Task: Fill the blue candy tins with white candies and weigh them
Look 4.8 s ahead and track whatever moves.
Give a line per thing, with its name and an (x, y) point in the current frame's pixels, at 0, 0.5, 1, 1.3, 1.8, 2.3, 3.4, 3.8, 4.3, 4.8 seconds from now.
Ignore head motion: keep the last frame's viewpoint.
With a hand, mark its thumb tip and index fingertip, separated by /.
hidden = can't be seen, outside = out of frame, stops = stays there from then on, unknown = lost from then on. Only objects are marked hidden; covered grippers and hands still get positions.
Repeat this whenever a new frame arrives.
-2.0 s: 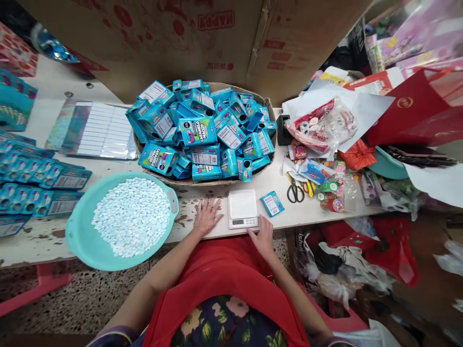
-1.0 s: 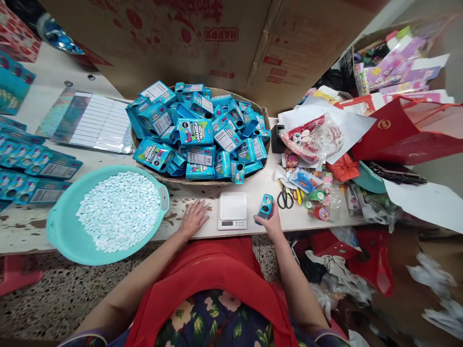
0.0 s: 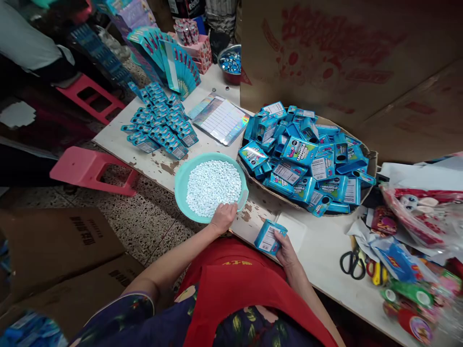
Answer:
blue candy tin: (271, 238) (268, 231) (245, 203) (238, 200) (236, 198) (224, 193) (226, 193) (225, 192) (227, 195) (235, 195)
left hand: (232, 210)/(236, 204) (212, 192)/(203, 186) (222, 186)/(218, 185) (205, 181)/(212, 183) (208, 180)/(211, 182) unknown
right hand: (273, 231)/(270, 229) (269, 227)/(268, 223) (243, 207)/(249, 200) (233, 203)/(240, 195) (230, 202)/(237, 193) (223, 198)/(225, 190) (224, 197)/(226, 189) (223, 198)/(225, 190) (224, 199)/(226, 191) (229, 201)/(236, 191)

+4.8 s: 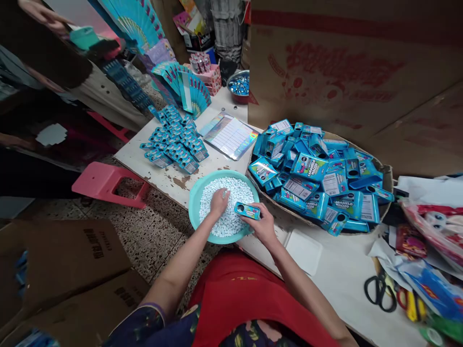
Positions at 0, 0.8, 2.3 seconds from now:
blue candy tin: (247, 211) (247, 212) (237, 207)
left hand: (230, 191)/(229, 191) (217, 190)/(219, 195) (225, 180)/(223, 188)
right hand: (242, 217)/(248, 207) (242, 217)/(248, 208) (233, 212)/(235, 203)

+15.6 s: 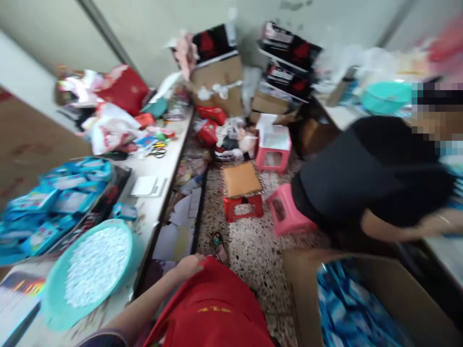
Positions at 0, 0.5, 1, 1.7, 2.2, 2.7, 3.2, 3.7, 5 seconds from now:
blue candy tin: (124, 211) (124, 211) (126, 210) (130, 196) (110, 216) (102, 238) (102, 242) (106, 238) (122, 206)
left hand: (204, 264)/(208, 260) (149, 215)/(154, 212) (124, 214)/(119, 216) (99, 236)/(94, 241) (77, 261)/(90, 261) (28, 266)/(44, 263) (26, 266)/(45, 264) (20, 261)/(46, 259) (100, 255)/(97, 261)

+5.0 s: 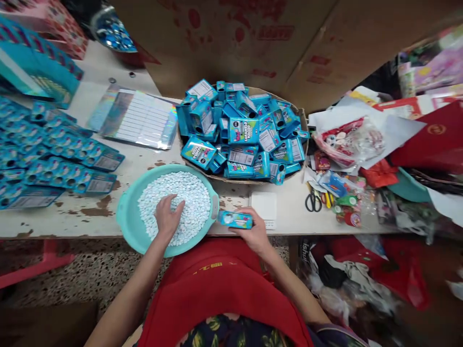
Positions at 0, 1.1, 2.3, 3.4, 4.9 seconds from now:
blue candy tin: (236, 220) (269, 205) (270, 204) (222, 205) (266, 207)
blue candy tin: (198, 152) (198, 152) (205, 102) (214, 110) (214, 110)
left hand: (184, 201)/(179, 196) (210, 172)/(191, 149) (218, 126)/(199, 102) (198, 190)/(203, 193) (196, 192)/(194, 186)
right hand: (230, 227)/(237, 213) (284, 244)/(286, 241) (271, 209)/(279, 198) (209, 214)/(214, 201) (265, 213)/(271, 203)

